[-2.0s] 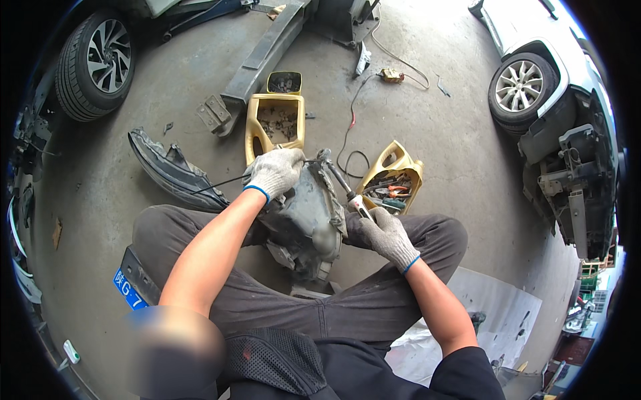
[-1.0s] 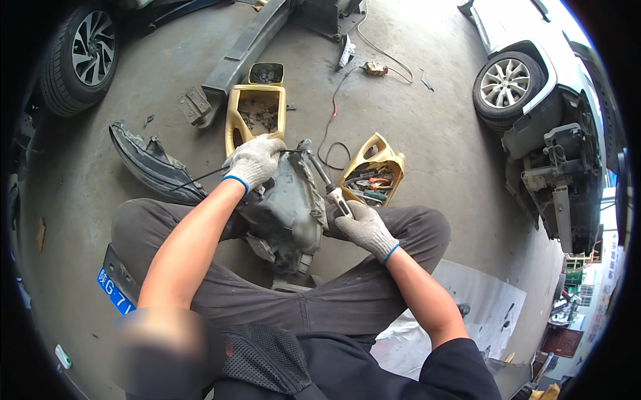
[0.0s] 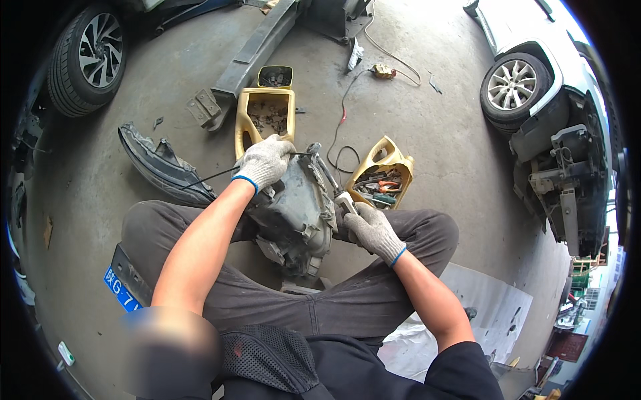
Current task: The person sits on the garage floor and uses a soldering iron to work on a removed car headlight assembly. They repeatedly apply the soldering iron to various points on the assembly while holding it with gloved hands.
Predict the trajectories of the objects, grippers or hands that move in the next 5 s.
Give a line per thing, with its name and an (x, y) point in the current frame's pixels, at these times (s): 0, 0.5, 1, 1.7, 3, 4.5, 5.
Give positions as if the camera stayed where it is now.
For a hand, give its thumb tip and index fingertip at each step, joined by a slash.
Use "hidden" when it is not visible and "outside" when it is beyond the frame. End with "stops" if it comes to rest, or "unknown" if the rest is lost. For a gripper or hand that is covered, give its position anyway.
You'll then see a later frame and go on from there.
right hand: (349, 217)/(351, 223) (345, 216)/(342, 216) (344, 214)/(341, 219) (342, 215)/(339, 214) (342, 215)/(340, 218) (341, 216)/(342, 222) (341, 217)/(338, 218)

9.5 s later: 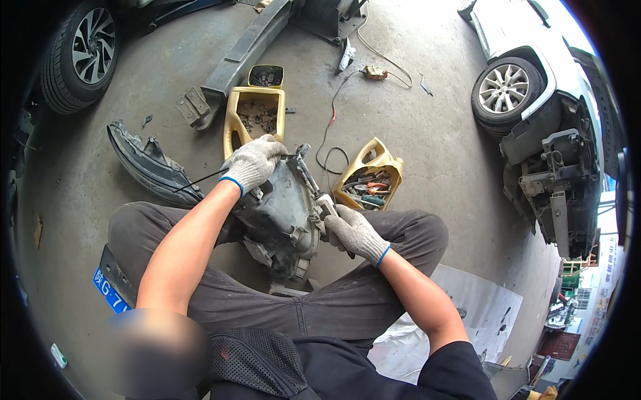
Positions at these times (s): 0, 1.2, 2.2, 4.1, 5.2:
right hand: (328, 219)/(327, 222) (328, 219)/(326, 222) (328, 218)/(327, 223) (329, 218)/(327, 224) (334, 218)/(341, 214)

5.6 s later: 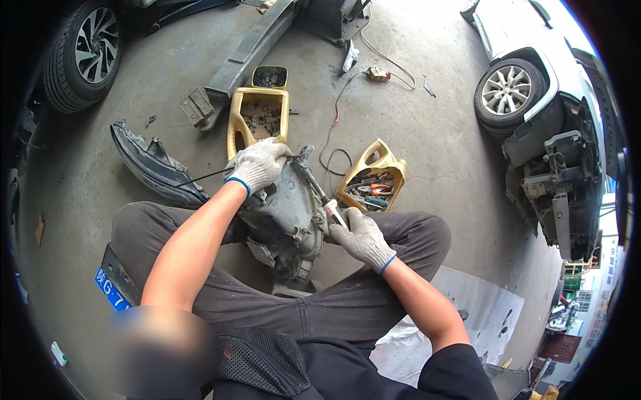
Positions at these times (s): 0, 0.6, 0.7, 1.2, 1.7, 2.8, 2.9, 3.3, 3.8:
right hand: (330, 223)/(346, 222) (330, 220)/(343, 221) (330, 220)/(343, 221) (329, 219)/(343, 221) (327, 221)/(339, 221) (324, 221)/(333, 222) stops

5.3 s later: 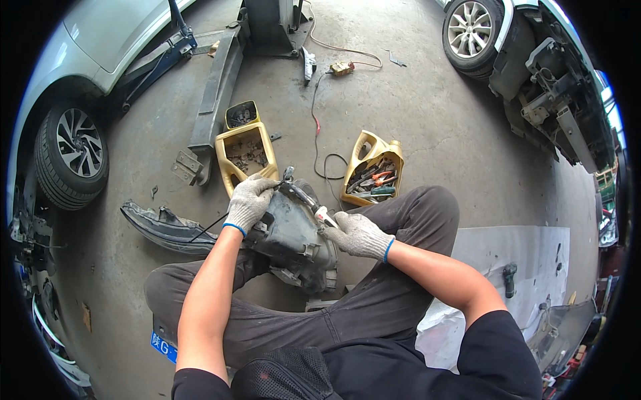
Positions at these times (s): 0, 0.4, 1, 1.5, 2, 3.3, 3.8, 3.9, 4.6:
soldering iron with white handle: (322, 213) (321, 213) (320, 213) (323, 213) (324, 213) (333, 207) (335, 207) (332, 210) (331, 212)
right hand: (327, 229)/(340, 229) (326, 230)/(339, 228) (326, 229)/(339, 228) (328, 230)/(340, 228) (328, 230)/(340, 230) (344, 219)/(341, 222) (342, 222)/(340, 221) (340, 223)/(337, 227) (337, 221)/(340, 230)

